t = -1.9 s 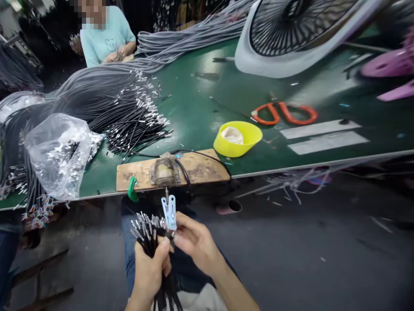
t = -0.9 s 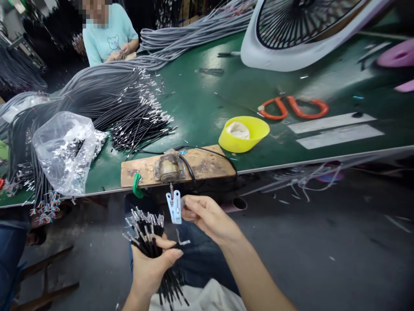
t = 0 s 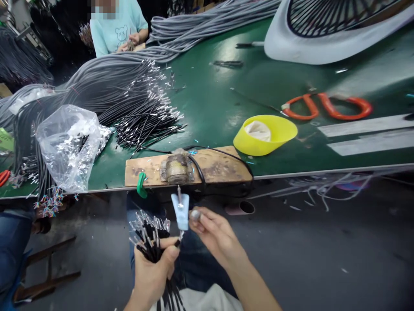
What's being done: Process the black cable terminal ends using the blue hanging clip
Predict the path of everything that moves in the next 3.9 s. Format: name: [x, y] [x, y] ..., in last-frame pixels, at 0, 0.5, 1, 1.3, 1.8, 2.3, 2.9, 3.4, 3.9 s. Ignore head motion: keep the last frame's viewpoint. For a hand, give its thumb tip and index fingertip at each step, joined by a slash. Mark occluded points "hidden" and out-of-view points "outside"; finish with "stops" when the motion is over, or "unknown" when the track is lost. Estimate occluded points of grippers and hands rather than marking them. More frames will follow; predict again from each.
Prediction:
left hand: [174, 243]/[179, 242] [182, 248]/[180, 260] [175, 241]/[179, 257] [184, 248]/[179, 264] [176, 243]/[177, 252] [171, 242]/[168, 253] [176, 244]/[171, 246] [183, 246]/[177, 249] [188, 253]/[182, 256]
right hand: [199, 216]/[192, 219] [176, 237]/[182, 251] [182, 232]/[176, 239] [185, 234]/[180, 241] [185, 235]/[182, 240] [179, 238]/[179, 240] [180, 193]/[180, 210] [199, 198]/[184, 207] [172, 241]/[170, 247]

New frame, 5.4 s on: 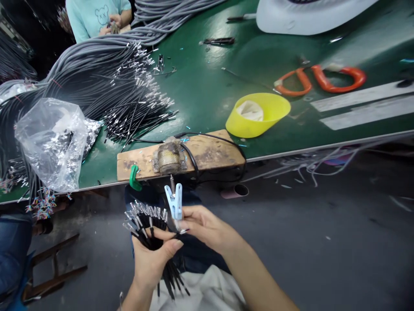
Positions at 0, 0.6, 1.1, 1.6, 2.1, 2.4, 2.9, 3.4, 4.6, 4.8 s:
bundle of black cables: [155, 242] [150, 233] [152, 243] [156, 246] [158, 243] [158, 247] [152, 244] [157, 239] [151, 238] [153, 242]
left hand: [176, 237]/[173, 237] [176, 226]/[173, 229] [169, 232]/[171, 223] [165, 229]/[169, 247] [171, 229]/[173, 247] [176, 237]/[178, 245] [173, 234]/[175, 235] [170, 231]/[173, 244] [175, 237]/[175, 237] [174, 241]/[169, 247]
right hand: [178, 222]/[171, 225] [178, 185]/[163, 193] [182, 217]/[186, 224] [174, 222]/[174, 236] [172, 224]/[172, 231] [180, 230]/[178, 238] [179, 225]/[181, 234] [179, 230]/[181, 239] [185, 189]/[170, 196] [183, 210]/[182, 222]

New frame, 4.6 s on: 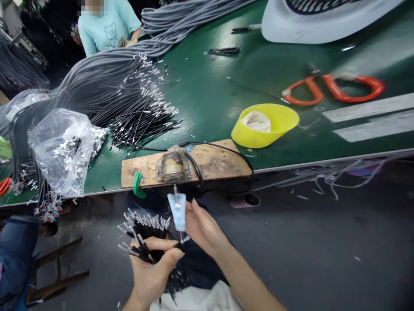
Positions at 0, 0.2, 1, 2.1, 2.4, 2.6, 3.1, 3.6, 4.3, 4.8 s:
bundle of black cables: [154, 248] [156, 252] [163, 249] [165, 252] [160, 249] [159, 248] [152, 243] [154, 249] [167, 255] [164, 257]
left hand: [179, 248]/[178, 248] [177, 253]/[173, 258] [183, 240]/[186, 241] [183, 245]/[178, 258] [182, 246]/[183, 250] [185, 247]/[185, 248] [179, 240]/[177, 240] [181, 250]/[177, 250] [184, 246]/[186, 252] [180, 241]/[181, 251]
right hand: [190, 199]/[174, 205] [187, 220]/[186, 232] [171, 235]/[171, 247] [180, 231]/[182, 243] [183, 236]/[180, 240] [183, 234]/[185, 239] [180, 193]/[167, 204] [190, 204]/[179, 209] [171, 242]/[174, 251] [179, 232]/[184, 252]

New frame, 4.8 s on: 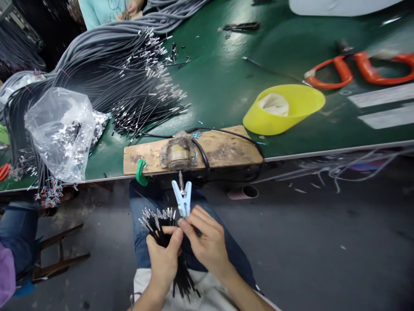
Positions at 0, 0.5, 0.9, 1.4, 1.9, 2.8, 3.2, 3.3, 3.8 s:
bundle of black cables: [164, 241] [164, 236] [164, 239] [157, 243] [155, 228] [167, 237] [163, 233] stops
left hand: [181, 226]/[181, 236] [174, 223]/[179, 239] [182, 228]/[183, 241] [185, 239]/[181, 239] [185, 224]/[180, 223] [186, 236]/[193, 236] [177, 229]/[176, 230] [177, 227]/[177, 233] [172, 221]/[181, 239]
right hand: [181, 218]/[185, 236] [181, 222]/[178, 224] [184, 222]/[184, 231] [190, 188]/[184, 201] [197, 174]/[175, 191] [169, 227]/[172, 233] [181, 217]/[184, 231] [183, 215]/[188, 232] [185, 216]/[179, 218]

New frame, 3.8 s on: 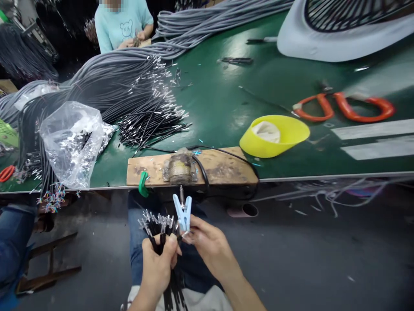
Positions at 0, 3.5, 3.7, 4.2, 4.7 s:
bundle of black cables: [162, 248] [156, 253] [159, 255] [164, 259] [158, 250]
left hand: [172, 234]/[180, 253] [165, 235]/[172, 249] [169, 241]/[176, 254] [171, 244]/[175, 257] [182, 252]/[177, 252]
right hand: [186, 229]/[179, 231] [203, 284]/[193, 279] [187, 244]/[184, 233] [186, 242]/[184, 252] [190, 249]/[186, 254]

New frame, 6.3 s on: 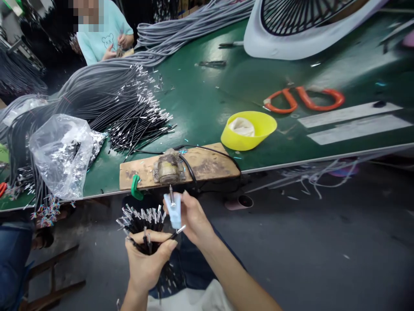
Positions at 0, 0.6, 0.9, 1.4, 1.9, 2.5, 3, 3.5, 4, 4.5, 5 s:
bundle of black cables: [149, 244] [156, 253] [157, 256] [158, 253] [162, 256] [150, 256] [150, 244] [156, 255] [164, 259] [162, 259] [161, 263]
left hand: [171, 238]/[164, 236] [174, 244]/[184, 252] [175, 245]/[176, 255] [169, 239]/[178, 257] [180, 248]/[183, 254] [176, 250]/[175, 250] [173, 237]/[175, 238] [171, 243]/[177, 239] [179, 249]/[181, 251] [175, 243]/[182, 254] [179, 253]/[184, 256]
right hand: [181, 191]/[171, 206] [169, 241]/[168, 240] [175, 235]/[178, 248] [180, 229]/[175, 228] [181, 233]/[181, 242] [177, 197]/[166, 211] [168, 192]/[179, 210] [189, 224]/[198, 243] [183, 235]/[183, 250] [182, 233]/[179, 240] [182, 239]/[180, 247]

